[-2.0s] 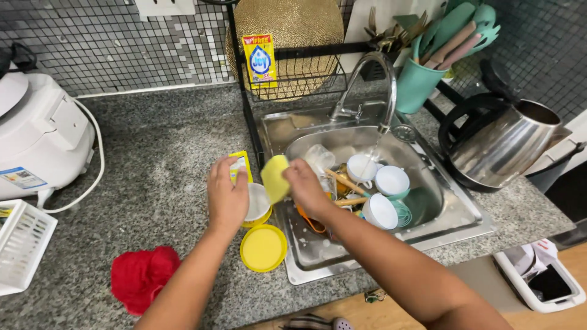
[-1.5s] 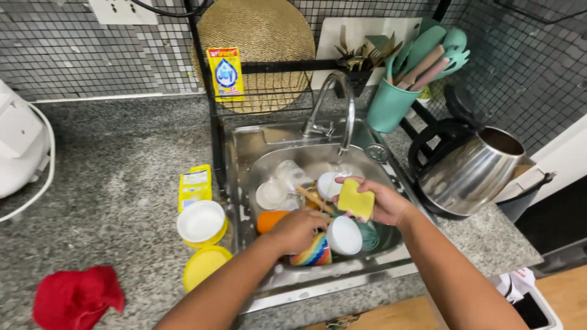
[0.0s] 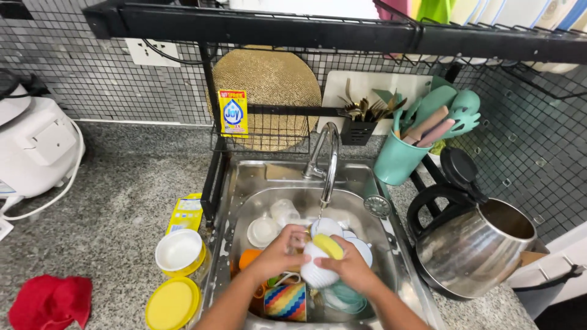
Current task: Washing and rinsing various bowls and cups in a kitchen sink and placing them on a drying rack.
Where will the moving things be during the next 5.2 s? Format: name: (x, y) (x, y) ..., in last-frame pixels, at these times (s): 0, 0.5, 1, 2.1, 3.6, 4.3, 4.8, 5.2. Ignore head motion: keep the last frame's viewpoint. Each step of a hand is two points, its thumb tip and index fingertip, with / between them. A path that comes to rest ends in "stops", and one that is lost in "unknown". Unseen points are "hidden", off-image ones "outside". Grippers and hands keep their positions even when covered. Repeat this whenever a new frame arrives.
yellow and green sponge: (328, 246) (283, 263) hidden hidden hidden hidden (288, 241) (287, 222)
white ribbed cup: (319, 265) (278, 253) (280, 261) (274, 246) (273, 250) (272, 243) stops
left hand: (305, 255)/(304, 234) (264, 232)/(286, 240) (271, 235)/(289, 242) (255, 230)/(274, 227) (259, 228)/(271, 225) (253, 227)/(266, 223) (246, 222)/(262, 222) (247, 223)/(271, 222)
right hand: (315, 264)/(314, 246) (289, 270)/(282, 256) (277, 265)/(274, 256) (295, 226)/(281, 235) (262, 216)/(270, 216) (281, 214)/(278, 212) (276, 219)/(275, 218) (273, 216)/(281, 220)

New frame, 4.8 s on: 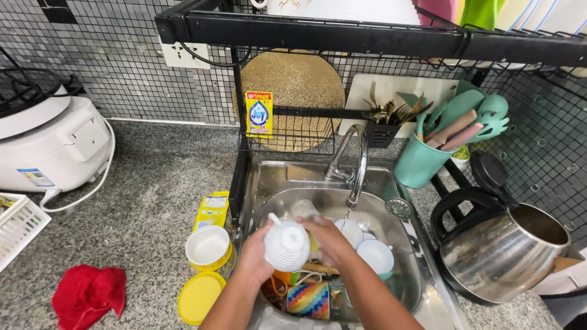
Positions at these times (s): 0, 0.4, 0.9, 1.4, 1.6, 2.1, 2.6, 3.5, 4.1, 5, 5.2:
yellow and green sponge: (312, 242) (312, 223) (280, 257) (279, 251) (269, 248) (243, 230) (238, 237) (228, 248) stops
white ribbed cup: (286, 246) (290, 245) (275, 243) (279, 249) (267, 248) (192, 225) (229, 225) (354, 242) (367, 244) (352, 241) (358, 241)
left hand: (270, 223)/(285, 223) (272, 223)/(294, 223) (263, 221)/(282, 219) (272, 223)/(284, 224) (256, 223)/(270, 223) (170, 209)/(187, 201) (207, 206)/(225, 200) (336, 226)/(353, 222) (352, 227)/(366, 229) (345, 226)/(355, 227) (352, 234)/(355, 230)
right hand: (301, 220)/(299, 219) (299, 217)/(306, 221) (293, 267)/(283, 239) (278, 256)/(280, 244) (264, 244)/(261, 239) (247, 237)/(256, 222) (256, 230)/(258, 225) (374, 239)/(368, 240) (379, 238)/(379, 224) (348, 233)/(347, 233) (363, 204)/(361, 199)

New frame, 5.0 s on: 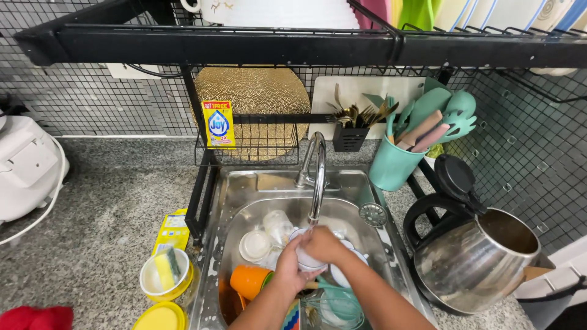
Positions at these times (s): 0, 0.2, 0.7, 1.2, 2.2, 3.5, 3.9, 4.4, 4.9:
white ribbed cup: (309, 251) (314, 250) (319, 249) (316, 253) (315, 247) (306, 234) (304, 236) (294, 230) (303, 236)
left hand: (299, 236)/(312, 236) (306, 244)/(312, 239) (311, 245)/(318, 238) (303, 243)/(313, 239) (294, 236)/(317, 243) (292, 216)/(312, 222) (292, 215)/(312, 222) (280, 216)/(301, 219) (287, 219)/(308, 221)
right hand: (305, 242)/(306, 242) (322, 210)/(320, 205) (324, 192)/(322, 193) (327, 203)/(328, 198) (311, 263)/(309, 250) (304, 243)/(302, 234) (303, 244)/(302, 241) (288, 248)/(284, 241) (301, 272)/(292, 246)

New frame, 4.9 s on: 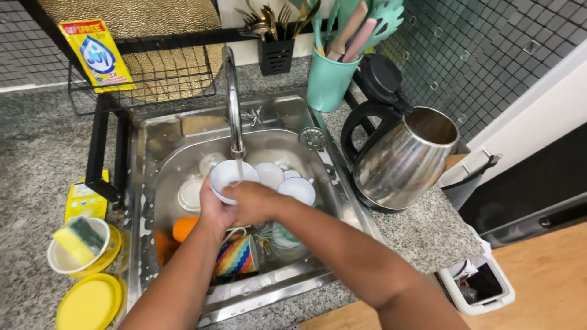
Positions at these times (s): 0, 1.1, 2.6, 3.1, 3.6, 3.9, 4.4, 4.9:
white ribbed cup: (234, 182) (229, 183) (225, 187) (246, 178) (222, 190) (210, 187) (194, 194) (177, 191)
left hand: (214, 167)/(237, 165) (207, 171)/(233, 169) (206, 174)/(222, 167) (224, 175)/(235, 175) (202, 174)/(215, 172) (194, 170)/(208, 167) (186, 178)/(199, 175) (162, 174)/(179, 177)
right hand: (236, 218)/(223, 194) (224, 202)/(224, 187) (213, 167)/(222, 177) (264, 156)/(256, 160) (228, 211)/(230, 166) (200, 216)/(217, 162) (186, 230)/(190, 166) (170, 221)/(190, 163)

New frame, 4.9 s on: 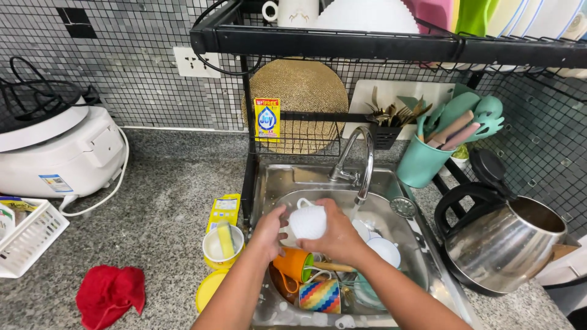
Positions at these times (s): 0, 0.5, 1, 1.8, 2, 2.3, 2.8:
white ribbed cup: (308, 222) (312, 216) (339, 164) outside outside outside (256, 7)
left hand: (284, 207)/(291, 213) (294, 228)/(294, 215) (284, 158)/(290, 155) outside outside outside (242, 14)/outside
right hand: (300, 245)/(320, 202) (303, 237)/(318, 200) (349, 201)/(337, 129) outside (256, 5)/outside (251, 26)/outside (255, 42)/outside

